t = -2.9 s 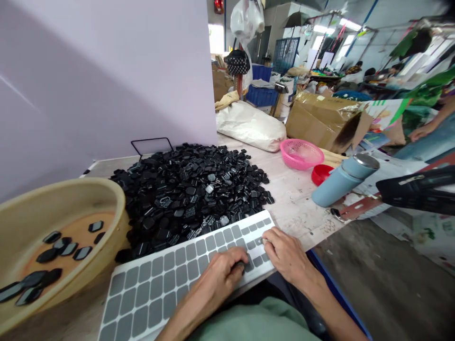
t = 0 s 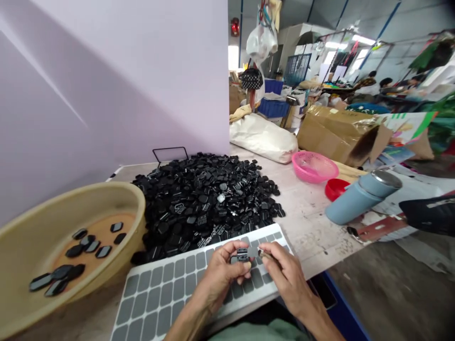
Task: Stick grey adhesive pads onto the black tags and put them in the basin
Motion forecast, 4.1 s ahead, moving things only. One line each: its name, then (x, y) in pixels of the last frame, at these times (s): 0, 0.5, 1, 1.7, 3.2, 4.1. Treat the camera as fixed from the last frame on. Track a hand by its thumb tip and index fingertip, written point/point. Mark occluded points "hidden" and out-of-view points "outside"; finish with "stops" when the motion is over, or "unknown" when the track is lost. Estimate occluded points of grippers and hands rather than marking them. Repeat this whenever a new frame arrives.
black tag: (242, 256) (245, 256) (245, 256) (244, 264) hidden (109, 233)
small metal blade: (260, 252) (254, 256) hidden hidden (264, 246) (271, 250)
left hand: (254, 262)/(247, 245) (256, 266)/(250, 248) (253, 256)/(251, 252) (246, 272)/(253, 262) (132, 227)/(126, 214) (234, 214)/(235, 219)
right hand: (269, 257)/(259, 249) (262, 259)/(252, 256) (260, 264)/(249, 261) (269, 245)/(266, 249) (267, 248)/(265, 249) (273, 251)/(270, 254)

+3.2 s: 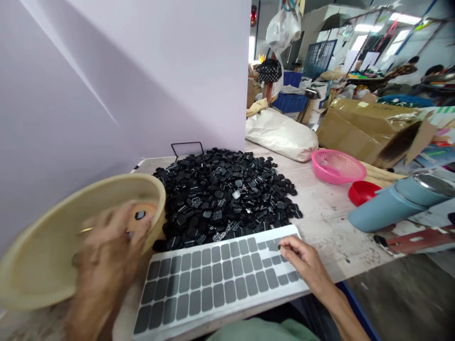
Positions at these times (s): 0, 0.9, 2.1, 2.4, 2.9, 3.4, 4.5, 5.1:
black tag: hidden hidden (258, 255) (259, 253) (262, 257) (262, 258) (249, 247) (267, 286)
grey adhesive pad: (273, 246) (281, 252) (254, 280) (268, 252) (262, 255) (264, 255) hidden hidden
small metal blade: (280, 247) (288, 252) (261, 277) (277, 252) (272, 257) (273, 257) (285, 248) (284, 260)
left hand: (157, 218)/(150, 205) (250, 212)/(250, 217) (269, 263)/(263, 246) (270, 265)/(262, 248) (272, 268)/(264, 250) (272, 270)/(265, 251) (259, 247)/(255, 245) (268, 290)/(276, 293)
right hand: (284, 249)/(281, 250) (291, 253)/(287, 256) (266, 279)/(255, 256) (283, 257)/(274, 247) (280, 261)/(270, 256) (281, 260)/(271, 256) (292, 254)/(282, 251) (288, 271)/(287, 278)

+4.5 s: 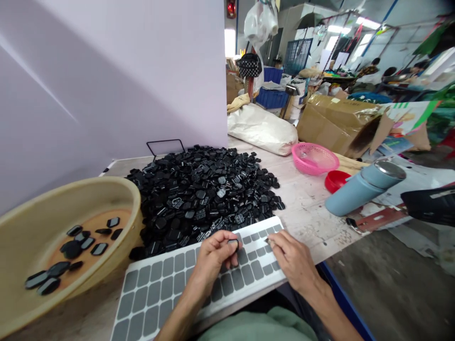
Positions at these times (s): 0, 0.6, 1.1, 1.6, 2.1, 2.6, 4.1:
black tag: (233, 244) (251, 280) (200, 258) (149, 235) (96, 212) stops
black tag: hidden hidden hidden hidden hidden (232, 246) (242, 254)
grey adhesive pad: hidden hidden hidden (263, 251) (260, 255) (237, 283) (242, 254)
small metal blade: (268, 241) (267, 253) (267, 263) (269, 249) (266, 252) (244, 277) (251, 254)
left hand: (242, 243)/(239, 241) (252, 284)/(260, 285) (249, 290)/(262, 293) (114, 231)/(111, 214) (174, 238)/(177, 237) (231, 245)/(235, 243) (251, 265)/(245, 248)
right hand: (275, 246)/(265, 244) (272, 262)/(270, 269) (266, 262)/(267, 267) (271, 250)/(269, 254) (267, 253)/(266, 258) (249, 275)/(237, 251) (259, 257)/(247, 254)

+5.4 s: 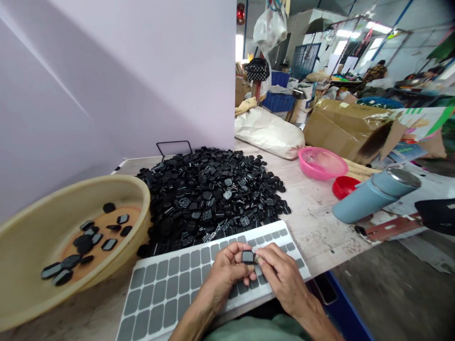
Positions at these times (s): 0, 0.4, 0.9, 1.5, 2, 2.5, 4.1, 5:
black tag: (248, 257) (250, 259) (239, 253) hidden hidden hidden hidden hidden
black tag: hidden hidden hidden hidden hidden hidden (245, 255) (138, 255)
grey adhesive pad: hidden hidden hidden hidden (259, 243) (257, 251) (245, 254) hidden
small metal blade: (257, 258) hidden hidden hidden (265, 241) (263, 249) (253, 256) hidden
left hand: (256, 269)/(251, 250) (253, 254)/(253, 254) (240, 254)/(244, 256) (240, 266)/(255, 265) (123, 227)/(119, 210) (208, 220)/(211, 224) (252, 263)/(250, 248) unknown
right hand: (264, 259)/(252, 258) (262, 260)/(251, 261) (265, 238)/(259, 242) (250, 236)/(248, 241) (266, 244)/(266, 249) (265, 250)/(261, 251) (258, 255)/(249, 254) (269, 252)/(263, 256)

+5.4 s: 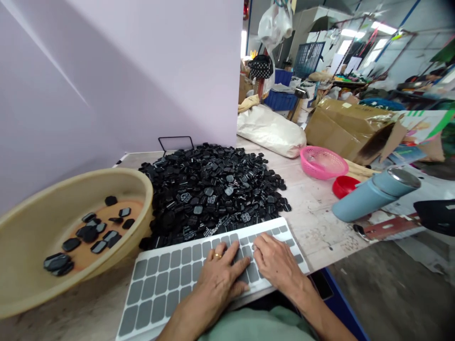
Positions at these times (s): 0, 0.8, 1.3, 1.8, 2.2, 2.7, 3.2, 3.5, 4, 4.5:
black tag: hidden hidden (230, 246) (241, 251) (244, 252) (246, 253) (247, 252) (247, 251) (249, 255) (245, 280)
grey adhesive pad: hidden (259, 254) (250, 261) (251, 266) (251, 249) (246, 251) (247, 250) (246, 251) hidden hidden
small metal blade: hidden (265, 253) (256, 258) (254, 267) (258, 249) (255, 252) (255, 251) (255, 252) hidden hidden
left hand: (246, 286)/(250, 258) (202, 216)/(205, 215) (231, 233)/(227, 234) (251, 257)/(248, 243) (253, 264)/(247, 244) (255, 265)/(250, 246) (256, 262)/(249, 244) (255, 262)/(249, 244) (252, 248)/(250, 249) (250, 282)/(256, 282)
right hand: (261, 248)/(258, 254) (267, 251)/(267, 258) (259, 260)/(248, 242) (257, 276)/(244, 250) (265, 252)/(256, 243) (262, 255)/(252, 251) (262, 254)/(251, 250) (262, 255)/(250, 250) (261, 254)/(250, 253) (273, 264)/(270, 270)

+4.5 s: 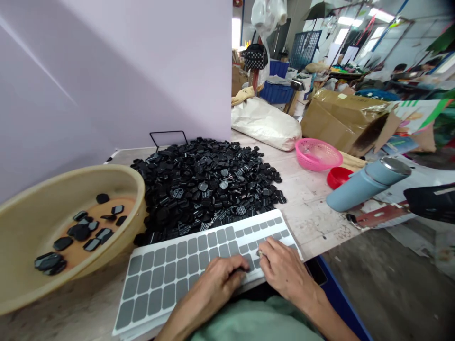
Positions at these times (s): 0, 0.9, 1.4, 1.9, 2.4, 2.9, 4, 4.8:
black tag: hidden hidden hidden hidden (233, 239) (240, 243) (240, 245) hidden
grey adhesive pad: hidden (255, 248) (251, 250) (248, 248) (229, 273) (245, 238) hidden hidden
small metal blade: hidden (261, 245) (257, 247) (255, 245) (237, 267) (254, 237) hidden hidden
left hand: (244, 272)/(251, 272) (167, 226)/(171, 220) (202, 200)/(200, 202) (194, 200)/(198, 200) (239, 244)/(238, 228) (250, 251)/(246, 235) (239, 236)/(240, 239) (228, 258)/(236, 263)
right hand: (268, 255)/(264, 260) (263, 246)/(265, 252) (260, 248)/(259, 253) (259, 246)/(256, 248) (241, 267)/(229, 235) (260, 240)/(252, 231) (261, 241)/(252, 242) (242, 229)/(240, 233)

